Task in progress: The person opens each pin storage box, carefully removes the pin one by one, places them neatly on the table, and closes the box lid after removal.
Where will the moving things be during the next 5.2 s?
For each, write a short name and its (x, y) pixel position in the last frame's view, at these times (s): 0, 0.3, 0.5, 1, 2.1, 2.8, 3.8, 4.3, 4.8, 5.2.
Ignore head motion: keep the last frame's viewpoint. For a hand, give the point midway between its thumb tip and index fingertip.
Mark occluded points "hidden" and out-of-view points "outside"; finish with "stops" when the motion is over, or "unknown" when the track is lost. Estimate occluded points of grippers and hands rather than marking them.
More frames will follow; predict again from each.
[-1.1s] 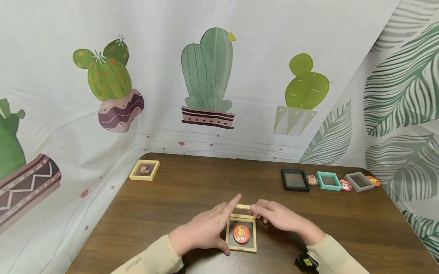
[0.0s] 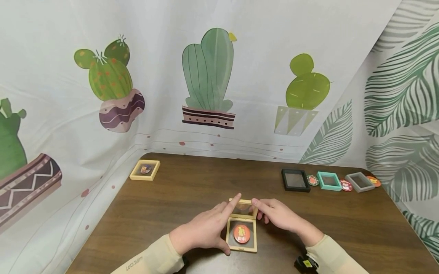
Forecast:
round red-orange pin: (241, 234) (241, 234) (241, 234) (241, 234) (241, 234) (241, 234) (241, 233) (242, 231) (250, 217) (268, 200)
right hand: (248, 205) (247, 200) (246, 195) (240, 207) (233, 235) (232, 236) (234, 235) (235, 231) (243, 217) (260, 200)

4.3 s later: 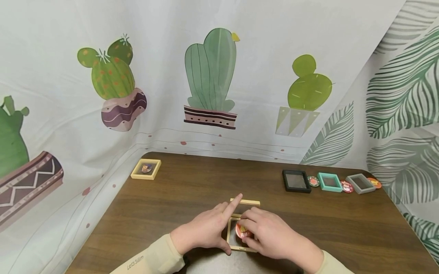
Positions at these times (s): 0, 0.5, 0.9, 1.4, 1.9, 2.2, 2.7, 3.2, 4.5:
round red-orange pin: (243, 231) (252, 217) (269, 200) (289, 195) (320, 195) (338, 195) (369, 199) (387, 206) (393, 212)
right hand: (236, 231) (244, 217) (261, 200) (280, 194) (310, 193) (326, 193) (358, 197) (379, 206) (387, 210)

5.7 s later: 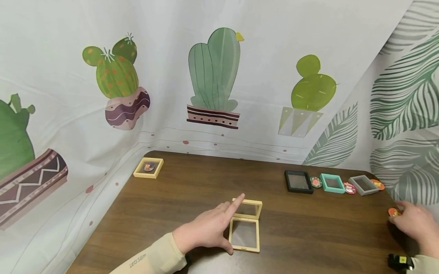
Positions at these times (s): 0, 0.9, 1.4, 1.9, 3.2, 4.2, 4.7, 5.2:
right hand: (391, 209) (333, 180) (289, 188) (267, 199) (253, 205) (248, 228) (247, 230) (246, 231)

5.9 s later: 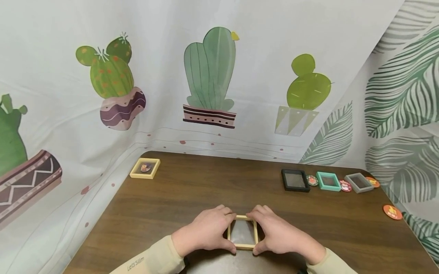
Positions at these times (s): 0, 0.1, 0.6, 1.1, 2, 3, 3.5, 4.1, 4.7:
left hand: (232, 231) (232, 231) (232, 233) (231, 233) (230, 228) (172, 162) (152, 161) (145, 171) (142, 173)

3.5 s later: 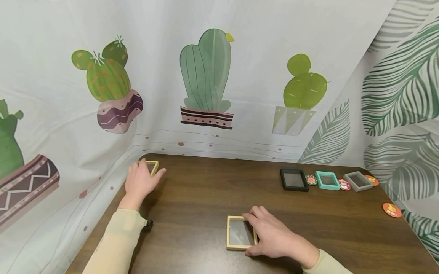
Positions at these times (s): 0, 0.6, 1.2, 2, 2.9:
yellow pin storage box: (242, 232) (242, 232) (242, 232) (242, 232) (264, 219)
left hand: (150, 164) (143, 173) (141, 176) stops

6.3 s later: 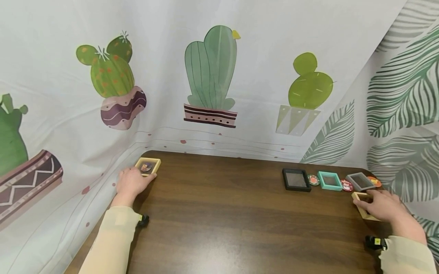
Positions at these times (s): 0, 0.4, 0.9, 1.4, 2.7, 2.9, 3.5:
yellow pin storage box: (146, 167) (146, 167) (146, 167) (146, 166) (146, 167) (146, 167) (155, 167)
left hand: (142, 173) (142, 174) (142, 173) (143, 174) (142, 173) (142, 174) (151, 174)

